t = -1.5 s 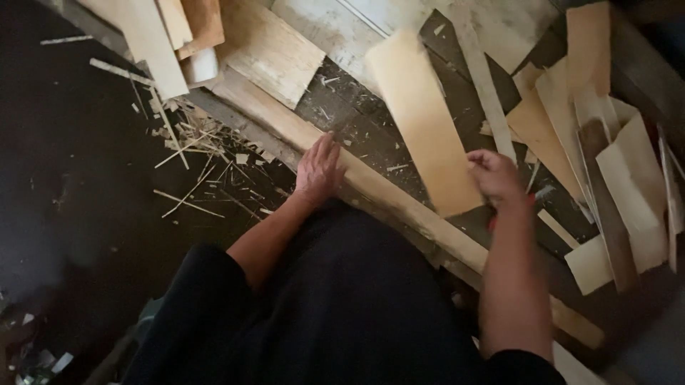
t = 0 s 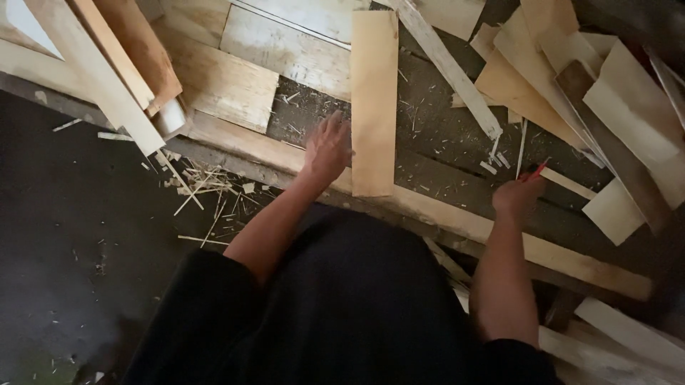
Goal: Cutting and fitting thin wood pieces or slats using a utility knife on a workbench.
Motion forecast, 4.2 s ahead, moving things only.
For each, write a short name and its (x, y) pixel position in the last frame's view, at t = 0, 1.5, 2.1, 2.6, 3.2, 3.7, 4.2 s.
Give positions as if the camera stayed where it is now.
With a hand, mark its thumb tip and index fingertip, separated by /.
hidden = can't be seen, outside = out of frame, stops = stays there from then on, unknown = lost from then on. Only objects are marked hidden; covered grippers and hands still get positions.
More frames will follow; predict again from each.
wide tan wood slat: (374, 103) (372, 105) (383, 94) (375, 131) (362, 138) (357, 138) (354, 138)
narrow pale wood strip: (447, 66) (500, 61) (493, 61) (487, 63) (482, 83) stops
red utility knife: (536, 173) (509, 142) (477, 153) (474, 158) (472, 164) stops
left hand: (349, 150)/(346, 126) (356, 152)/(348, 142) (321, 115)/(324, 110) (331, 101)/(330, 97) (242, 128)/(249, 129) (248, 143)/(256, 135) (247, 139)/(255, 136)
right hand: (517, 180)/(535, 174) (493, 148)/(517, 140) (467, 158)/(487, 151) (464, 148)/(457, 136) (429, 173)/(428, 172) (423, 172)/(422, 174) (419, 174)/(418, 175)

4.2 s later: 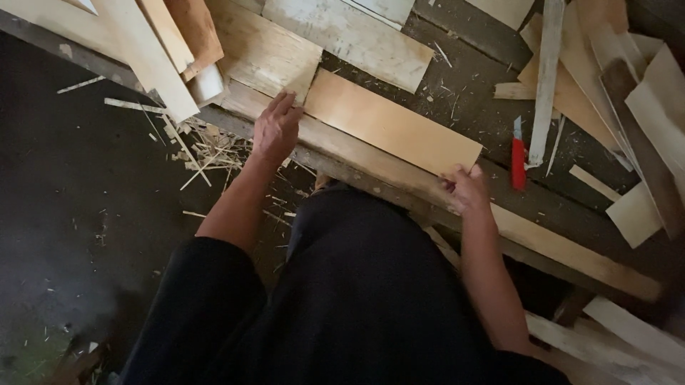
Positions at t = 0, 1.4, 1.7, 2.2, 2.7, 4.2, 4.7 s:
left hand: (292, 113)/(300, 110) (291, 113)/(300, 112) (292, 110)/(299, 112) (309, 107)/(312, 68) (309, 108)/(314, 73) (303, 117)/(318, 78) (300, 115)/(315, 79)
right hand: (455, 164)/(454, 165) (448, 165)/(466, 159) (444, 166)/(467, 160) (446, 165)/(468, 160) (446, 166)/(467, 157) (450, 165)/(478, 144) (531, 132)/(552, 111)

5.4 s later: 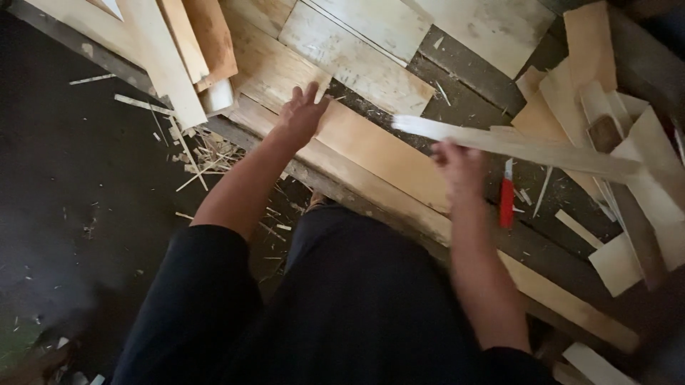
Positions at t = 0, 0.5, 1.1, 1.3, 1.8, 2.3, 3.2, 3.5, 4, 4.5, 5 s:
narrow pale wood strip: (512, 147) (425, 131) (412, 128) (411, 128) (410, 127) (416, 131) (413, 128) (402, 129) (502, 160) (427, 160) (427, 153)
right hand: (447, 139)/(448, 137) (382, 116)/(378, 116) (371, 115)/(371, 116) (372, 115)/(369, 116) (374, 116)/(370, 120) (466, 175)/(481, 157) (449, 161)/(460, 138) (439, 155)/(441, 146) (445, 158)/(448, 158) (425, 165)/(431, 157) (436, 175)/(445, 156)

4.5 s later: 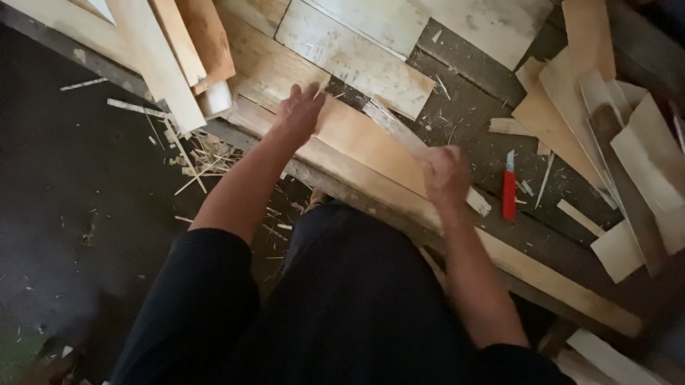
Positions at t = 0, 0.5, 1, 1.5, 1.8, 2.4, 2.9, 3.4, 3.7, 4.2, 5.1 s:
narrow pale wood strip: (426, 156) (425, 149) (406, 127) stops
left hand: (311, 130)/(323, 94) (312, 131)/(322, 94) (312, 131)/(321, 95) (308, 126)/(327, 90) (310, 123)/(327, 90) (310, 130)/(327, 94) (309, 131)/(329, 93) (312, 124)/(329, 98) (367, 145)/(354, 106) (378, 132)/(355, 93) (379, 131)/(363, 97)
right hand: (424, 161)/(429, 153) (435, 171)/(443, 151) (416, 142)/(420, 127) (411, 141)/(416, 124) (412, 139)/(416, 123) (413, 148)/(419, 129) (395, 165)/(409, 131) (395, 166)/(408, 134) (395, 168)/(409, 135) (397, 169)/(410, 134) (419, 132)/(421, 110)

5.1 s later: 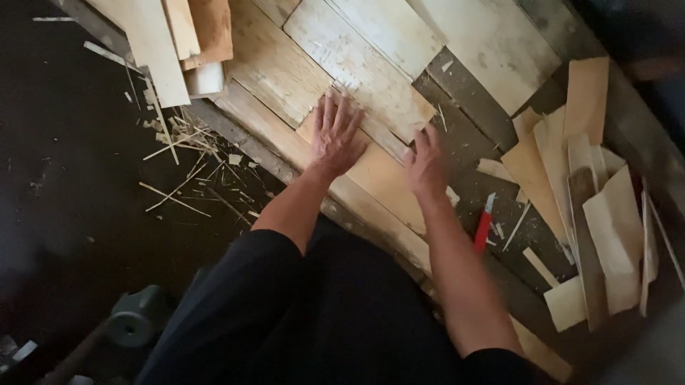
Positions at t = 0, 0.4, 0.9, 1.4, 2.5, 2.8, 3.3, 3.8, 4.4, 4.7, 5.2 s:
red utility knife: (484, 226) (484, 226) (484, 226) (484, 226) (492, 220) (491, 225) (451, 186) (365, 110) (356, 103) stops
left hand: (370, 142)/(362, 105) (367, 144)/(361, 109) (368, 144)/(358, 110) (367, 144)/(358, 110) (363, 138)/(362, 112) (365, 134)/(362, 113) (374, 136)/(358, 109) (371, 128)/(356, 108) stops
right hand: (409, 153)/(416, 131) (412, 129)/(420, 103) (407, 136)/(419, 103) (395, 145)/(419, 102) (476, 217)/(496, 218) (478, 226)/(493, 230) (442, 186)/(453, 177) (372, 121)/(372, 104) (367, 110)/(361, 94) stops

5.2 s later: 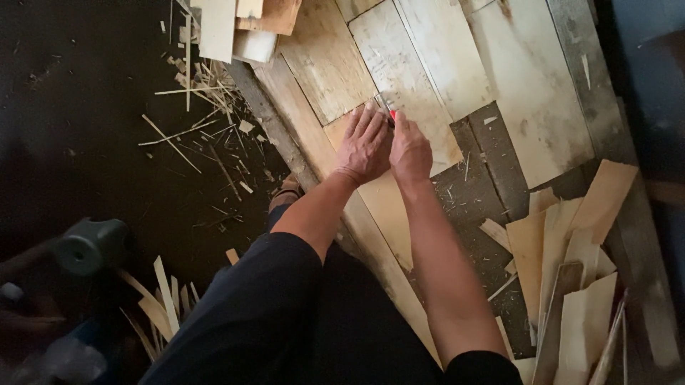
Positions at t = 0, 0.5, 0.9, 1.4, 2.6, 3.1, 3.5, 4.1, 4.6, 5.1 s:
red utility knife: (393, 115) (389, 113) (388, 117) (389, 121) (392, 124) (392, 126) (390, 126) (391, 131) (393, 133) (397, 145)
left hand: (391, 147)/(387, 116) (389, 148)/(387, 116) (392, 148)/(386, 116) (390, 146)/(385, 115) (391, 152)/(385, 120) (392, 150)/(384, 119) (394, 142)/(377, 103) (394, 144)/(374, 96) (394, 146)/(374, 96) (392, 150)/(381, 108)
right hand: (399, 128)/(400, 110) (398, 131)/(399, 111) (399, 132)/(397, 115) (400, 137)/(399, 122) (402, 138)/(402, 124) (402, 139)/(401, 128) (400, 138)/(399, 129) (402, 144)/(399, 128) (401, 151)/(402, 132) (407, 164)/(406, 139)

